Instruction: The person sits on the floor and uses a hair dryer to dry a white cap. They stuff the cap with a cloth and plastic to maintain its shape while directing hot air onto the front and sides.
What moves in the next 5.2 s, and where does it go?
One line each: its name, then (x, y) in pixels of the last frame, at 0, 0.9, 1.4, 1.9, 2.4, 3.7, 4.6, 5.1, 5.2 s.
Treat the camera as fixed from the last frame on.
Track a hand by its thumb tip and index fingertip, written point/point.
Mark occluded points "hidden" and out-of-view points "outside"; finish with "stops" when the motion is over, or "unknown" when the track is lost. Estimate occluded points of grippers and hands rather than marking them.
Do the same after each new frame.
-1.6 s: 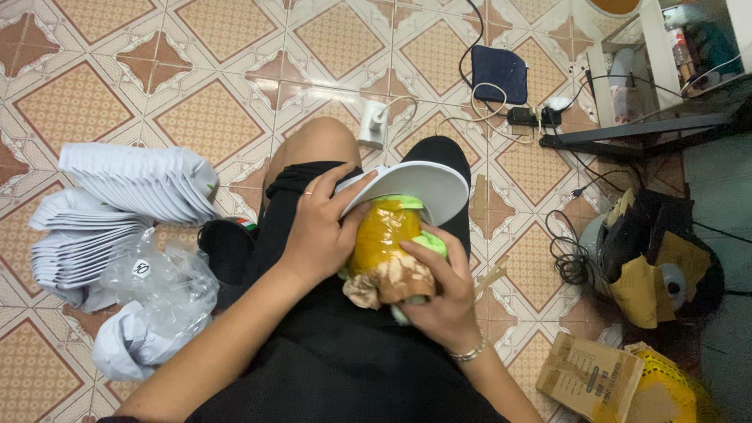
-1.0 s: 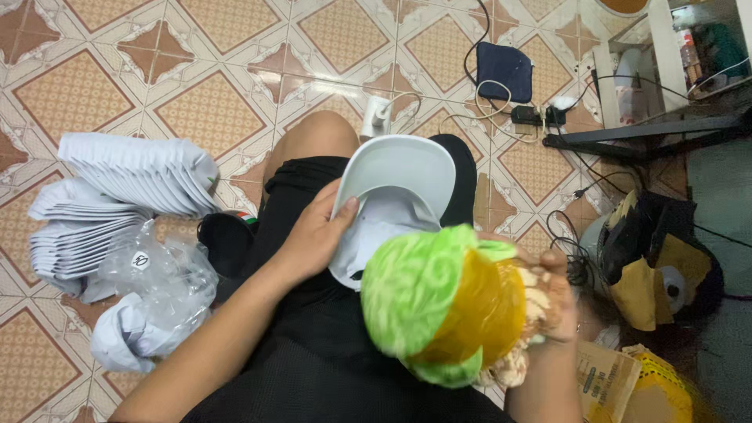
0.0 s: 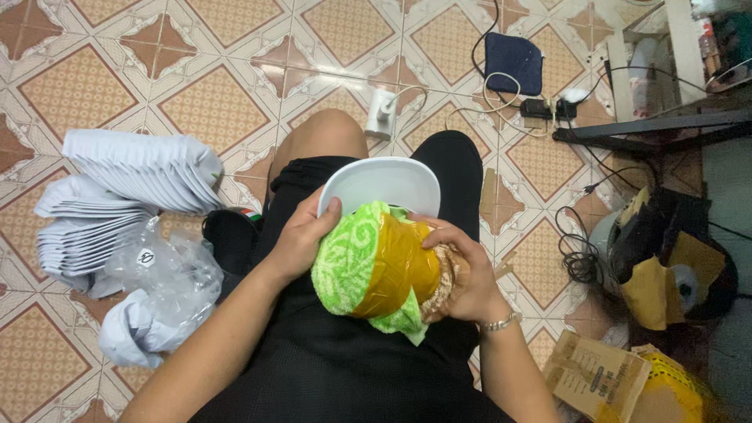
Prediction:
white cap with green sprout logo: (376, 190) (375, 199) (378, 194) (372, 200) (387, 275) (389, 233) (389, 216) (396, 220) (388, 216)
green cloth bundle wrapped in yellow tape: (382, 268) (384, 255) (406, 235) (389, 246) (452, 266) (359, 282) (382, 281) (411, 291) (413, 278)
left hand: (337, 201)/(358, 185) (360, 225)/(365, 196) (360, 218)/(373, 194) (357, 223)/(365, 193) (361, 317)/(383, 307) (333, 239)/(335, 228) (363, 228)/(365, 219) (364, 253)/(380, 231) (363, 262)/(385, 236)
right hand: (409, 312)/(422, 247) (386, 252)/(412, 208) (350, 272)/(356, 230) (373, 321)/(386, 269) (421, 307)/(494, 235) (424, 271)/(442, 234) (373, 288)/(433, 232) (421, 278)/(443, 232) (428, 265)/(440, 238)

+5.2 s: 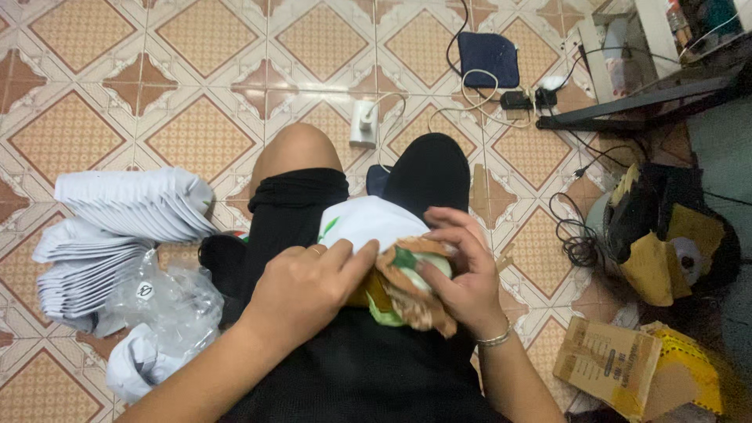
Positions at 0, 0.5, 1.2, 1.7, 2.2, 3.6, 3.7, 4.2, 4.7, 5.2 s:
white cap with green sprout logo: (370, 223) (363, 222) (360, 223) (357, 233) (412, 253) outside outside outside outside outside
green cloth bundle wrapped in yellow tape: (402, 282) (376, 283) (408, 249) (407, 247) hidden (215, 25) (209, 19) (179, 43) (250, 29) hidden
white handheld steamer (dryer): (364, 122) (364, 122) (364, 122) (364, 122) (364, 122) (364, 122) (364, 122) (375, 135) (426, 31) outside
left hand: (349, 271)/(369, 243) (351, 269)/(359, 244) (351, 275)/(361, 247) (348, 308)/(361, 278) (366, 339)/(389, 327) (245, 56)/(217, 26) (239, 50)/(211, 22) (206, 59)/(174, 32) (268, 54)/(229, 9) (294, 21)/outside
right hand: (417, 268)/(426, 240) (386, 281)/(391, 261) (376, 281)/(378, 270) (384, 266)/(389, 253) (459, 253)/(451, 217) (405, 113)/(422, 89) (380, 135)/(384, 121) (370, 147)/(380, 135) (415, 75)/(428, 73) (498, 38)/(497, 30)

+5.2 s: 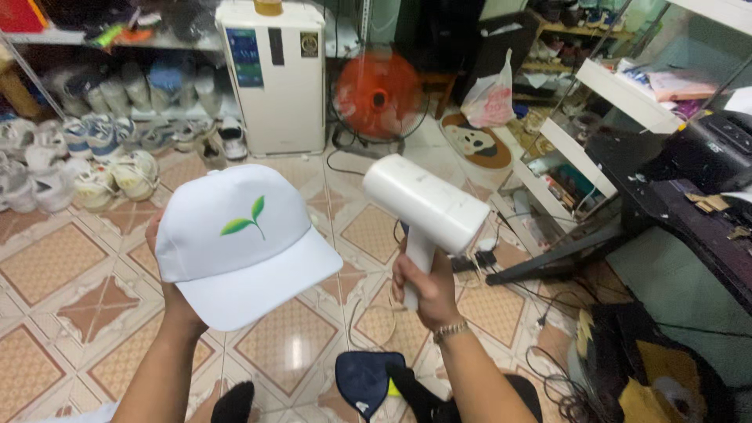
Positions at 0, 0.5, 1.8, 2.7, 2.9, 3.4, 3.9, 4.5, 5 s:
white cap with green sprout logo: (243, 241) (269, 258) (273, 262) (282, 260) (282, 261) (249, 220) (259, 216) (239, 199) (242, 201)
white handheld steamer (dryer): (425, 209) (404, 233) (419, 234) (416, 232) (404, 241) (374, 291) (348, 281) (339, 281) (332, 287)
left hand: (239, 267)/(178, 216) (262, 278)/(212, 221) (266, 287)/(216, 224) (275, 284)/(224, 223) (276, 278)/(226, 221) (269, 258)/(194, 231) (279, 260)/(211, 237) (262, 253)/(264, 246) (265, 255)/(260, 249)
right hand: (401, 259)/(401, 249) (387, 283)/(393, 278) (421, 287)/(408, 271) (447, 274)/(402, 266) (412, 298)/(403, 277) (385, 336)/(388, 309) (358, 333)/(363, 313) (348, 328)/(350, 308) (344, 331)/(347, 313)

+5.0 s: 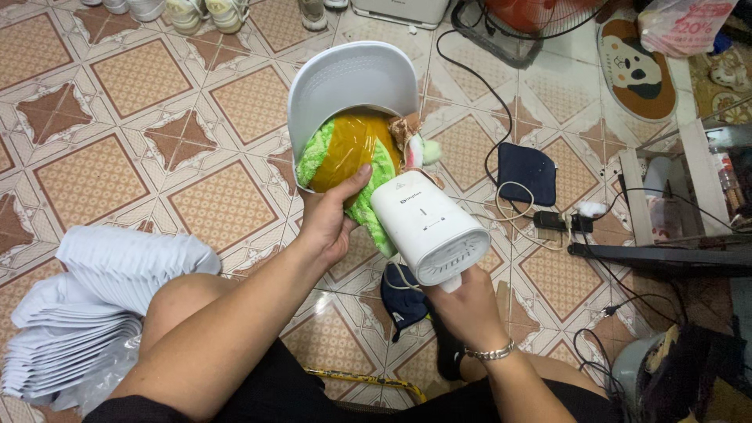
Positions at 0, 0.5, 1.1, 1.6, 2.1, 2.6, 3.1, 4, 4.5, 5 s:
white cap with green sprout logo: (350, 92) (395, 125) (393, 129) (398, 129) (400, 132) (326, 101) (290, 75) (195, 77) (185, 78) (203, 73)
green cloth bundle wrapped in yellow tape: (356, 153) (397, 190) (399, 191) (400, 192) (400, 193) (343, 150) (318, 132) (270, 122) (267, 122) (281, 120)
white handheld steamer (dryer): (429, 229) (524, 192) (523, 195) (523, 196) (519, 196) (448, 222) (416, 247) (455, 223) (446, 221) (437, 224)
left hand: (364, 170)/(354, 157) (400, 208)/(394, 194) (402, 213)/(398, 202) (403, 212)/(395, 203) (406, 216)/(398, 197) (361, 168)/(290, 159) (335, 148)/(259, 151) (266, 123)/(292, 130) (267, 127)/(288, 131) (280, 126)/(292, 133)
right hand: (425, 278)/(432, 259) (428, 229)/(482, 218) (425, 223)/(473, 213) (424, 227)/(474, 219) (426, 227)/(475, 216) (425, 278)/(433, 267) (412, 308)/(419, 293) (436, 287)/(440, 279) (435, 287)/(435, 283) (438, 289)/(435, 292)

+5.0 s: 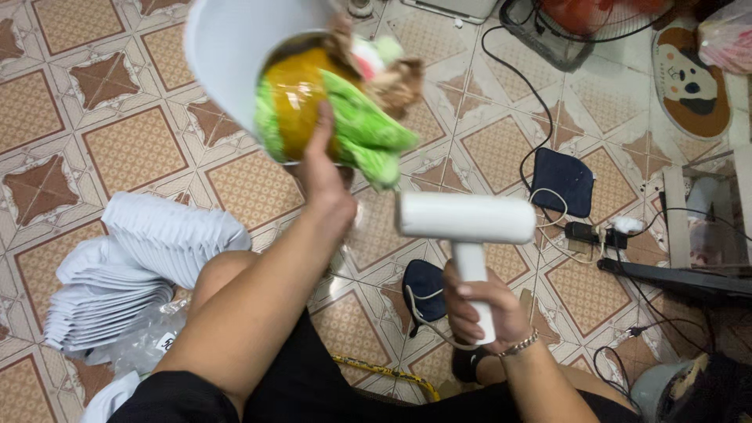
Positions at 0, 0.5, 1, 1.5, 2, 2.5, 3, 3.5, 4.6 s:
white cap with green sprout logo: (249, 49) (307, 45) (388, 100) (420, 146) (425, 148) (424, 150) (426, 149) (428, 150) (423, 139)
green cloth bundle wrapped in yellow tape: (320, 103) (341, 117) (384, 146) (391, 194) (397, 198) (398, 202) (397, 204) (399, 206) hidden
white handheld steamer (dryer): (466, 222) (595, 205) (609, 216) (635, 237) (640, 236) (644, 241) (665, 245) (663, 249) (488, 241)
left hand: (321, 110)/(327, 118) (346, 121)/(355, 120) (396, 162)/(338, 104) (404, 183)/(381, 108) (400, 178)/(398, 115) (405, 185)/(397, 116) (409, 182)/(397, 118) (414, 186)/(399, 120) (422, 187)/(400, 128)
right hand: (462, 287)/(458, 290) (577, 286)/(557, 288) (546, 259)/(553, 251) (563, 272)/(568, 264) (566, 275)/(569, 262) (569, 280)/(567, 274) (588, 295)/(575, 289) (587, 299)/(572, 290) (464, 283)/(475, 277)

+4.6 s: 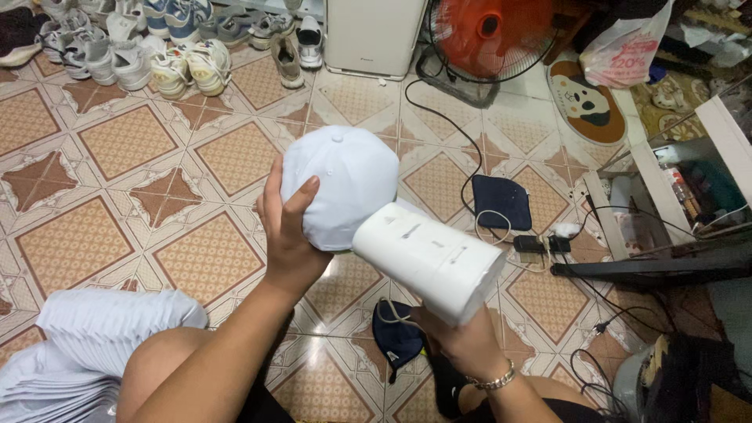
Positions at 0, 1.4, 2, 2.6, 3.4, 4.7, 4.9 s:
white cap with green sprout logo: (343, 186) (341, 188) (341, 191) (348, 196) (356, 205) (337, 195) (335, 195)
green cloth bundle wrapped in yellow tape: hidden hidden (341, 250) (344, 252) (271, 227) (256, 242) (252, 240)
white handheld steamer (dryer): (428, 262) (424, 257) (434, 240) (438, 239) (453, 230) (431, 234) (433, 232)
left hand: (356, 227)/(316, 181) (348, 225)/(321, 181) (344, 223)/(322, 183) (345, 227)/(327, 185) (345, 228)/(344, 194) (325, 222)/(329, 185) (327, 219)/(329, 186)
right hand: (415, 307)/(424, 299) (412, 306)/(424, 277) (415, 295)/(426, 280) (414, 297)/(424, 286) (426, 286)/(436, 274) (416, 296)/(421, 298) (418, 293)/(421, 298)

